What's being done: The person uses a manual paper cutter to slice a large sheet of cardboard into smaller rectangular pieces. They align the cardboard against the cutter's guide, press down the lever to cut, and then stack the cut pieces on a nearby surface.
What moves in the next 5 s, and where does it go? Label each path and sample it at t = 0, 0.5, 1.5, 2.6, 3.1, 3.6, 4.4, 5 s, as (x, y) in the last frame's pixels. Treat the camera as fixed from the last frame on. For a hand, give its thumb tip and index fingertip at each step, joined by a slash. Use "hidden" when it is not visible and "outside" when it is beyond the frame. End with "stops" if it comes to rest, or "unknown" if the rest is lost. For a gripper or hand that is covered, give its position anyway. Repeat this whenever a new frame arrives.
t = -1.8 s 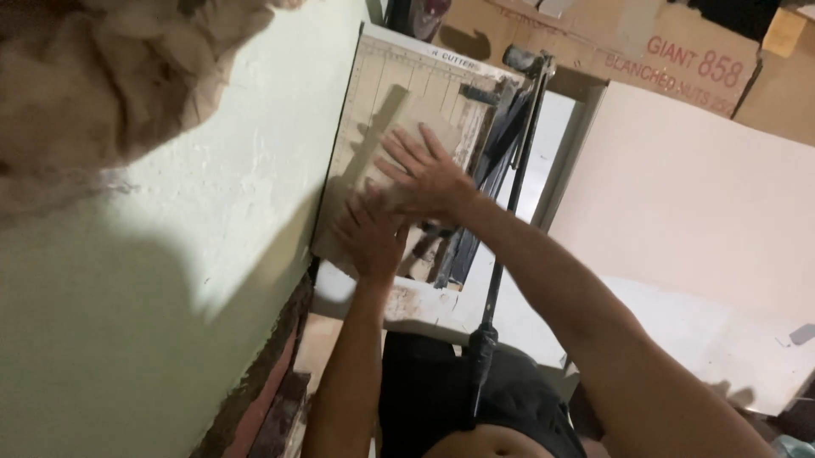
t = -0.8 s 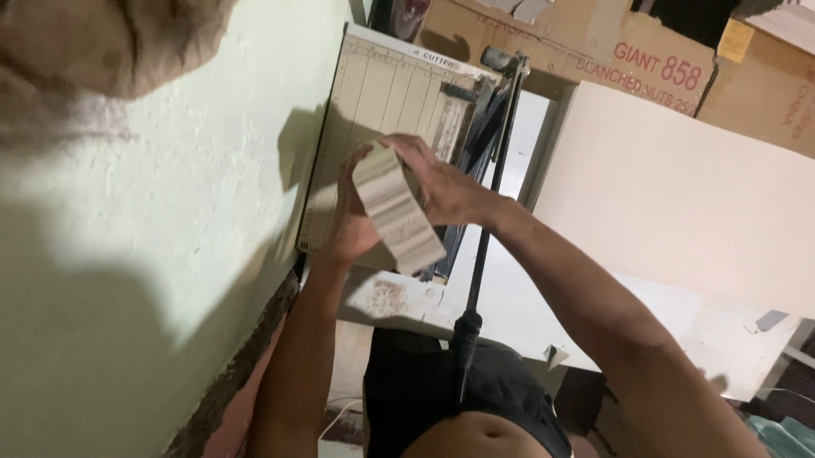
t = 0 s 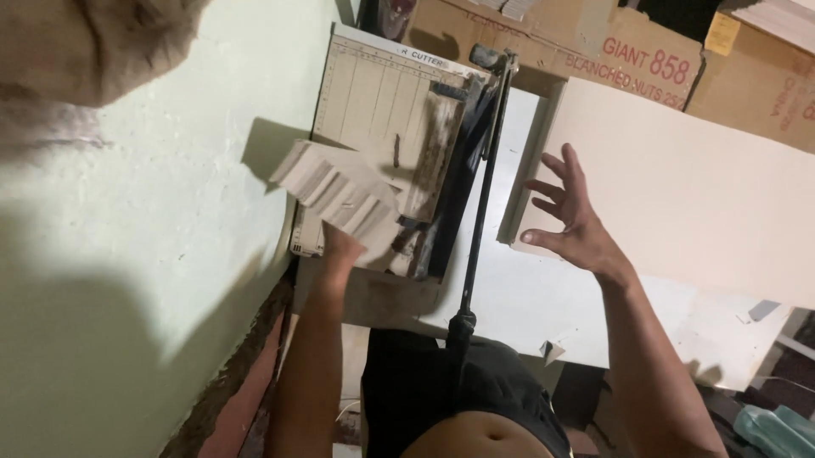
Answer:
stack of cut cardboard strips: (340, 196) (390, 207) (384, 134) (584, 268) (680, 5) outside outside outside
left hand: (401, 208)/(340, 154) (400, 195)/(346, 149) (387, 199)/(339, 158) (570, 218)/(611, 142) outside outside outside outside
right hand: (517, 243)/(567, 144) (476, 253)/(507, 162) (509, 241)/(555, 171) (590, 350)/(638, 283) (660, 55)/(638, 52) outside outside outside

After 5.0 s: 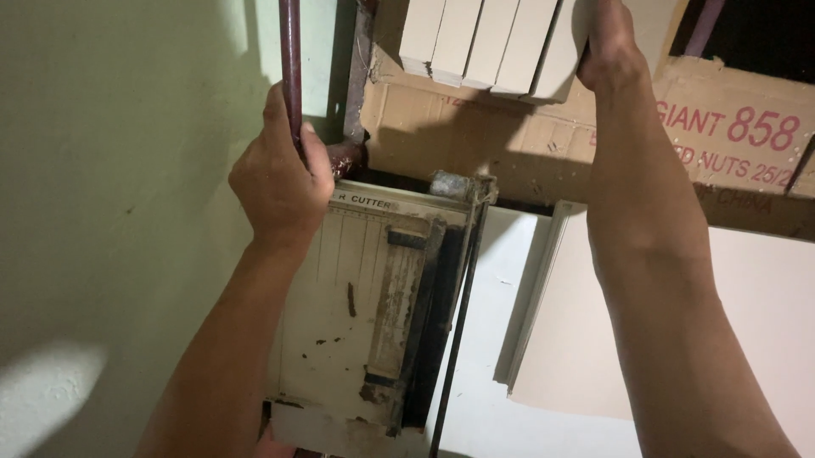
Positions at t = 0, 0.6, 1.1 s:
left hand: (305, 125)/(279, 92) (309, 118)/(286, 75) (353, 123)/(279, 80)
right hand: (586, 10)/(579, 26) (699, 68)/(693, 30) outside

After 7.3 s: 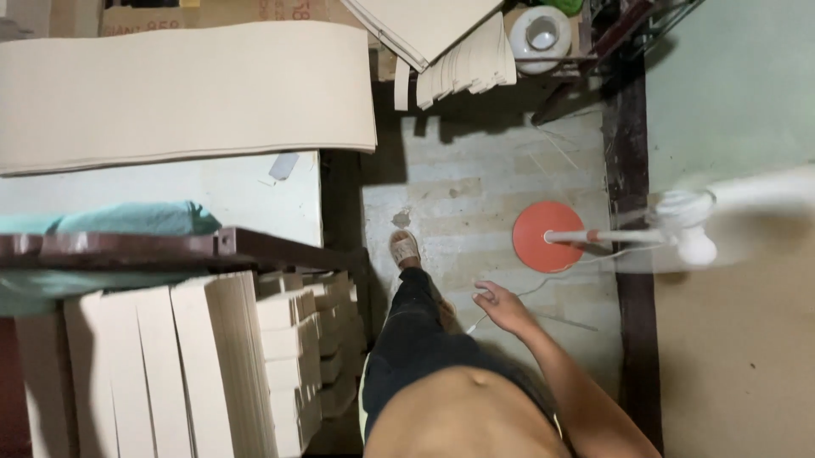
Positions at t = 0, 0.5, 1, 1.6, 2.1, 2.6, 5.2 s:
batch of large cardboard sheets: (420, 23) (420, 23) (420, 23) (419, 18) (416, 23) outside outside
right hand: (476, 297)/(477, 286) (467, 182)/(467, 178) (485, 30)/(484, 31) outside outside outside outside

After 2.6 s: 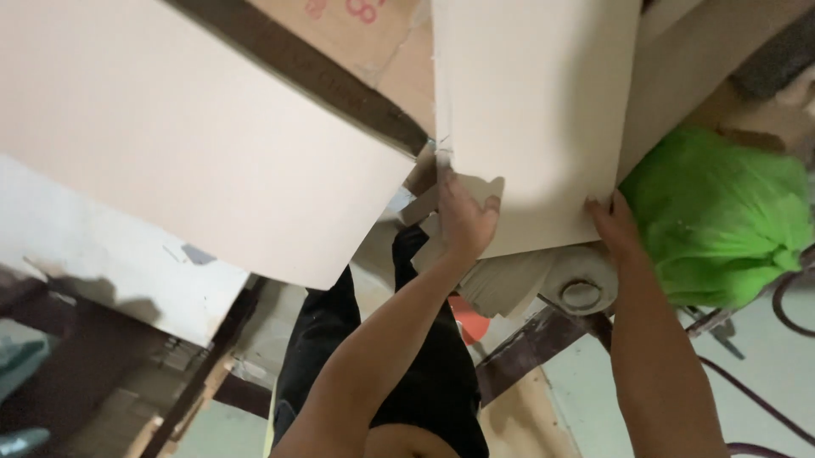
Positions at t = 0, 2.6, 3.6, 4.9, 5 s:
batch of large cardboard sheets: (535, 114) (158, 150) (146, 110) (159, 165) (177, 161)
left hand: (492, 193)/(451, 167) outside (182, 236)/(170, 234) (228, 278)/(240, 280) (236, 277)/(243, 275)
right hand: (581, 194)/(609, 188) (411, 338)/(431, 305) (335, 271)/(372, 258) (257, 120)/(263, 74) (258, 112)/(290, 68)

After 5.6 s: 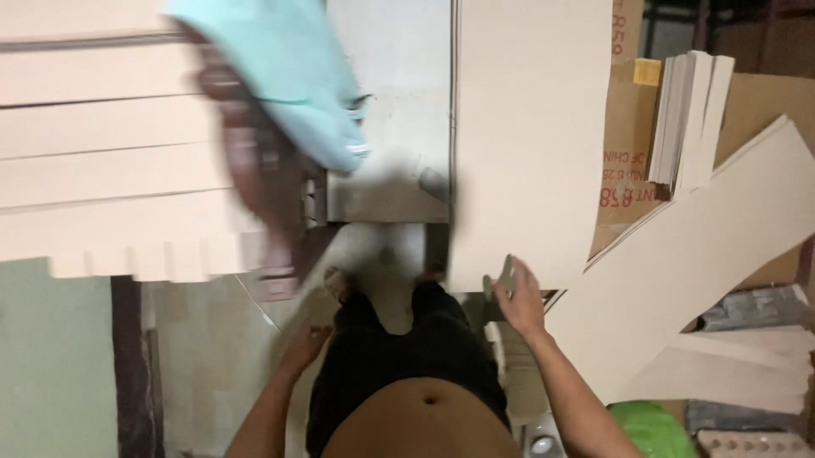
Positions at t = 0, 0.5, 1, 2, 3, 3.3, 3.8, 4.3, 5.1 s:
left hand: (333, 322)/(321, 320) (218, 353)/(219, 347) (187, 400)/(191, 396) (40, 189)/(51, 195) (21, 73)/outside (24, 26)/outside outside outside outside
right hand: (495, 281)/(513, 257) (408, 302)/(416, 291) (349, 281)/(338, 279) (263, 305)/(281, 296) (151, 272)/(165, 280) (167, 285)/(166, 280) (104, 139)/(101, 147) outside outside

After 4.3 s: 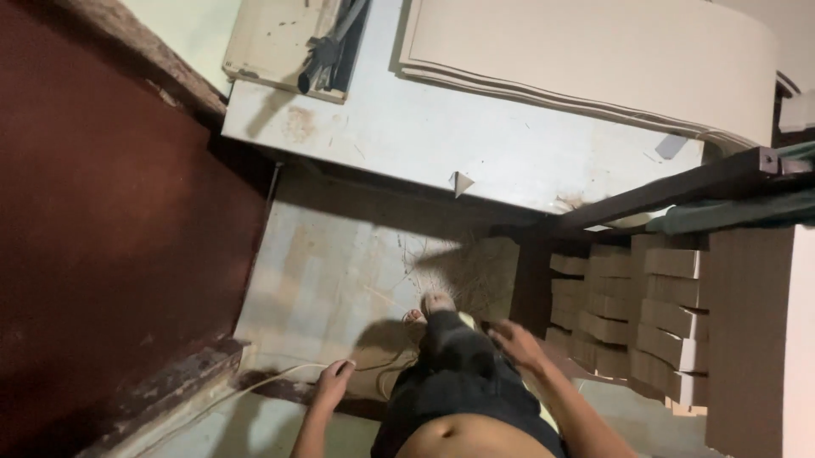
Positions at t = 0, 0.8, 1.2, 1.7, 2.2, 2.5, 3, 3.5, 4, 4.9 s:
batch of large cardboard sheets: (592, 61) (592, 61) (582, 53) (574, 62) (579, 66) (578, 78) (573, 71) (575, 61) (575, 66) (562, 50)
left hand: (353, 360)/(354, 362) (417, 90)/(405, 87) (422, 18)/(396, 20) (422, 21)/(417, 24) (430, 8)/outside (435, 8)/(423, 11) outside outside outside outside
right hand: (490, 330)/(491, 323) (462, 62)/(462, 65) outside outside (497, 21)/(521, 5) (493, 21)/(517, 21) (494, 22)/(518, 21) (485, 19)/(510, 19) (516, 60)/(545, 60) (521, 59)/(507, 84)

